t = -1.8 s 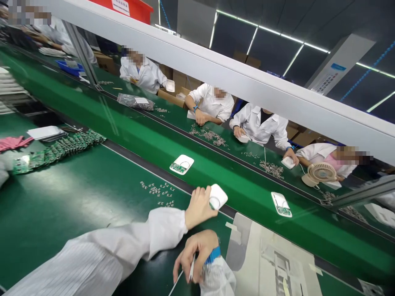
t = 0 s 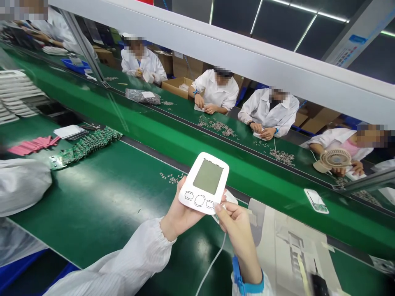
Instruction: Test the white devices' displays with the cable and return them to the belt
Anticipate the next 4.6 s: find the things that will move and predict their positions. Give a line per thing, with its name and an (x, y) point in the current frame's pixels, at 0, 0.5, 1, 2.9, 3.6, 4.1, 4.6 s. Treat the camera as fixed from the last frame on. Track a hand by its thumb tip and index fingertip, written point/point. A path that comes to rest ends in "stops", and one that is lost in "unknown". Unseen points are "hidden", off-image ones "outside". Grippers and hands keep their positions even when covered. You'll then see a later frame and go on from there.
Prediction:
white display device: (204, 183) (210, 176) (202, 180) (219, 210) (233, 216) (229, 213) (223, 209)
white USB cable: (216, 257) (219, 256) (219, 263) hidden (227, 285) (226, 279) (225, 274)
left hand: (191, 174)/(216, 176) (202, 184)/(212, 182) (202, 193)/(207, 185) (209, 227)/(214, 224) (213, 244)/(216, 233) (210, 245)/(210, 235) (209, 241)/(205, 230)
right hand: (217, 204)/(221, 221) (223, 203)/(219, 206) (225, 216)/(223, 227) unknown

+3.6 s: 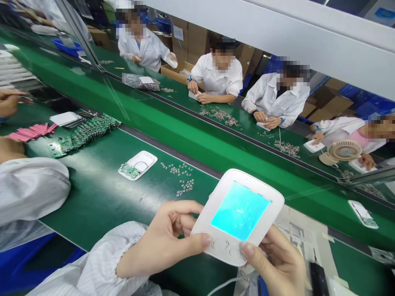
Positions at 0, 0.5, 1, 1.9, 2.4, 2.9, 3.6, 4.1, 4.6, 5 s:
white display device: (224, 196) (224, 196) (224, 196) (224, 196) (224, 196) (227, 194) (220, 183) (218, 190) (223, 197) (221, 207)
white display device: (238, 216) (233, 212) (227, 208) (190, 146) (213, 146) (225, 152) stops
white USB cable: (228, 282) (227, 277) (226, 271) (264, 266) (238, 291) (238, 277) (231, 271) (225, 272) (229, 278) (229, 277)
left hand: (213, 240)/(216, 228) (210, 241)/(210, 230) (209, 236)/(205, 225) (187, 161)/(188, 156) (226, 148)/(224, 153) (235, 219)/(225, 198) (214, 191)/(215, 182) (213, 202)/(212, 200) (214, 217)/(211, 202) (222, 231)/(212, 226)
right hand: (243, 241)/(242, 223) (241, 236)/(240, 219) (236, 232)/(236, 217) (259, 251)/(254, 246) (246, 284)/(236, 280) (245, 275)/(238, 276) (245, 243)/(241, 239) (235, 229)/(235, 245) (242, 235)/(244, 254) (250, 243)/(251, 256)

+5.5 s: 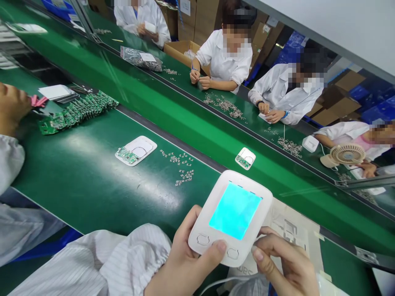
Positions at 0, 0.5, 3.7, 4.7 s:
white display device: (231, 217) (232, 219) (225, 158) (225, 158)
white display device: (136, 150) (136, 150) (130, 139) (214, 190)
white USB cable: (227, 280) (227, 280) hidden outside
left hand: (225, 238)/(215, 227) (227, 239)/(215, 229) (127, 152)/(132, 153) (181, 215)/(195, 219)

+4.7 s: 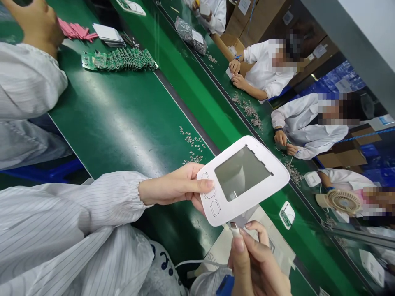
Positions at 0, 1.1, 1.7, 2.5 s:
white display device: (242, 179) (237, 200) (229, 209) (231, 210)
left hand: (217, 187)/(221, 197) (219, 213)/(223, 214) (216, 233)/(218, 235) (217, 232)/(217, 241)
right hand: (234, 237)/(236, 234) (239, 243)/(234, 247) (241, 244)/(235, 242) (243, 245)/(237, 243)

